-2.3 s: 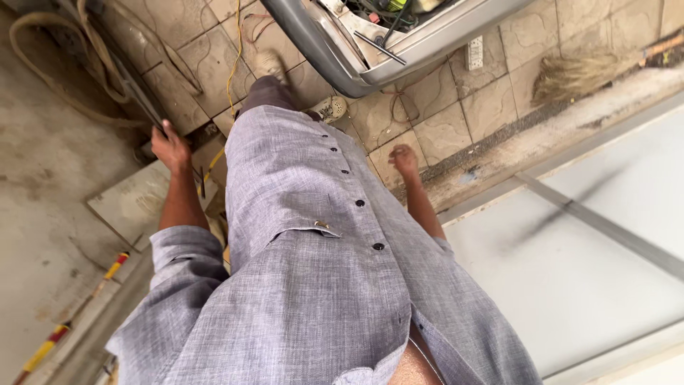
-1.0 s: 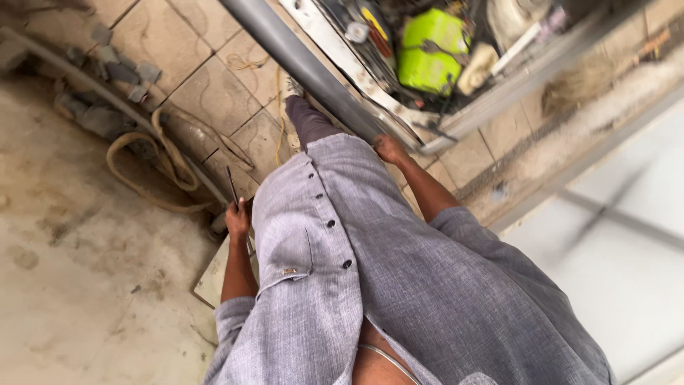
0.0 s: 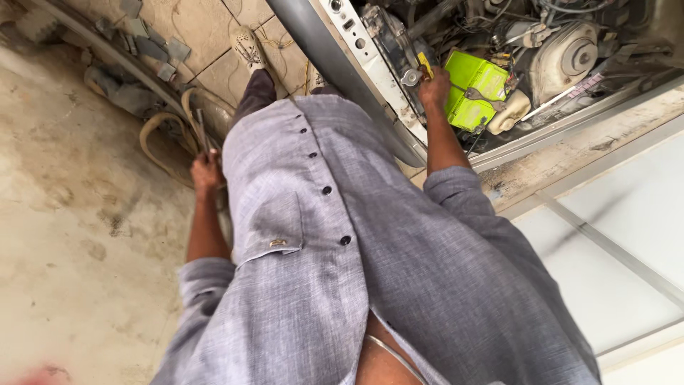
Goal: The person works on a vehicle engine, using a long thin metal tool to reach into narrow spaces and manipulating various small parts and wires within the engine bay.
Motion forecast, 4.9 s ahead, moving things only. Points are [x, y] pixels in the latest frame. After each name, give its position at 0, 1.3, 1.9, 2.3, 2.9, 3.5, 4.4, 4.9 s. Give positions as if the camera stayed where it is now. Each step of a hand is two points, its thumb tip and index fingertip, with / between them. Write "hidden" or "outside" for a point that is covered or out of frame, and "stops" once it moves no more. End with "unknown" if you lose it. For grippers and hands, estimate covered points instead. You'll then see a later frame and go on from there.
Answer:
long metal socket wrench: [204, 141] [201, 131] [198, 97] [192, 86] [185, 87] [188, 92] [177, 105] [172, 76]
screwdriver with red-orange handle: [420, 64] [456, 34] [417, 62] hidden hidden hidden hidden hidden
left hand: [215, 139]/[212, 152] [211, 139]/[212, 150] [209, 107]/[211, 115] [203, 92]/[205, 101] [196, 93]/[196, 102] [198, 98]/[198, 105] [190, 113]/[188, 119] [181, 88]/[184, 94]
right hand: [425, 70]/[432, 62] [446, 52]/[450, 47] [411, 75]/[418, 57] [403, 74]/[406, 71] [411, 69]/[409, 65] [410, 63]/[410, 62] [412, 67]/[414, 61] [410, 76]/[410, 78]

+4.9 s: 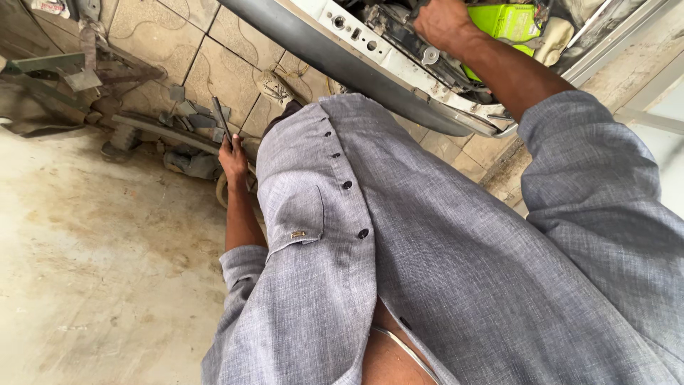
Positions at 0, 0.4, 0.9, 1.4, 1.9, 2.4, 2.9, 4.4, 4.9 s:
long metal socket wrench: [226, 126] [228, 135] [224, 123] [232, 117] [227, 108] [225, 125] [223, 114] [238, 27] [241, 26]
screwdriver with red-orange handle: hidden hidden hidden hidden [378, 51] [351, 28] [352, 28] [347, 16] [370, 38]
left hand: [234, 132]/[239, 138] [237, 136]/[241, 142] [234, 127]/[238, 135] [241, 122]/[243, 129] [236, 119]/[238, 127] [234, 133]/[236, 140] [231, 125]/[234, 132] [247, 38]/[243, 41] [242, 44]/[237, 44]
right hand: [432, 26]/[433, 29] [437, 21]/[435, 22] [435, 18]/[435, 17] [424, 23]/[433, 22] [375, 54]/[374, 51] [356, 38]/[359, 38] [357, 41]/[360, 41] [350, 36]/[355, 29] [376, 38]/[385, 37]

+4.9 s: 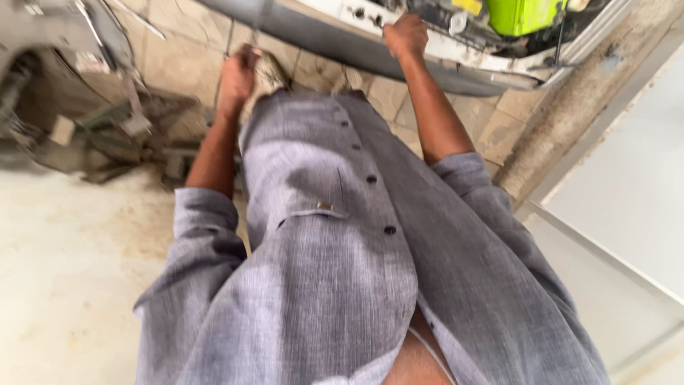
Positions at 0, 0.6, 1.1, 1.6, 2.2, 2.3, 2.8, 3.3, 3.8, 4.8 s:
long metal socket wrench: [255, 32] [211, 69] [207, 67] [208, 54] [205, 55] [205, 54] [201, 47] [224, 59] [227, 62] [230, 69]
screwdriver with red-orange handle: [383, 26] [378, 43] [371, 51] [365, 58] [364, 59] [363, 60] [371, 96] [356, 64] [367, 60] [380, 47]
left hand: [257, 50]/[253, 51] [221, 81]/[225, 89] [219, 77]/[223, 85] [219, 67]/[224, 74] [216, 68]/[221, 77] [217, 68]/[222, 77] [212, 63]/[220, 71] [229, 75]/[231, 82] [233, 77]/[233, 84] [234, 85]/[233, 94]
right hand: [389, 24]/[399, 22] [383, 44]/[379, 44] [374, 57]/[372, 60] [367, 65]/[367, 72] [365, 67]/[361, 78] [365, 67]/[364, 78] [372, 91]/[373, 88] [359, 75]/[358, 75] [370, 68]/[366, 68] [389, 46]/[386, 45]

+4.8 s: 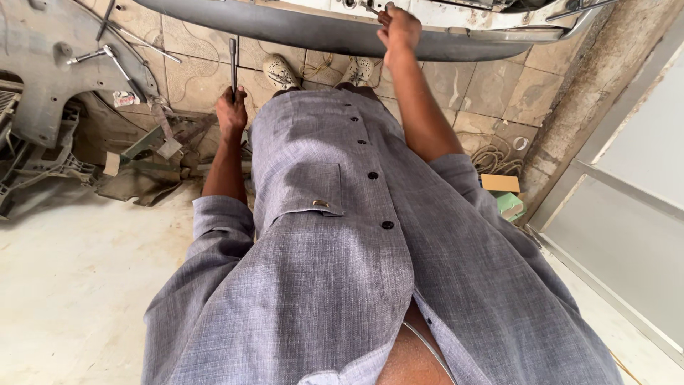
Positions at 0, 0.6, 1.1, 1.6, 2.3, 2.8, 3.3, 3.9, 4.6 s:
long metal socket wrench: [234, 72] [236, 74] [235, 72] [237, 76] [235, 78] [233, 78] [234, 76] [233, 78] [223, 81]
screwdriver with red-orange handle: [379, 15] [384, 17] outside outside outside outside outside outside [386, 76]
right hand: [389, 12]/[385, 11] [399, 8]/[395, 11] outside [370, 4]/outside outside [361, 6]/[359, 4] [359, 3]/[359, 3] [365, 28]/[359, 10] [384, 90]/[382, 79]

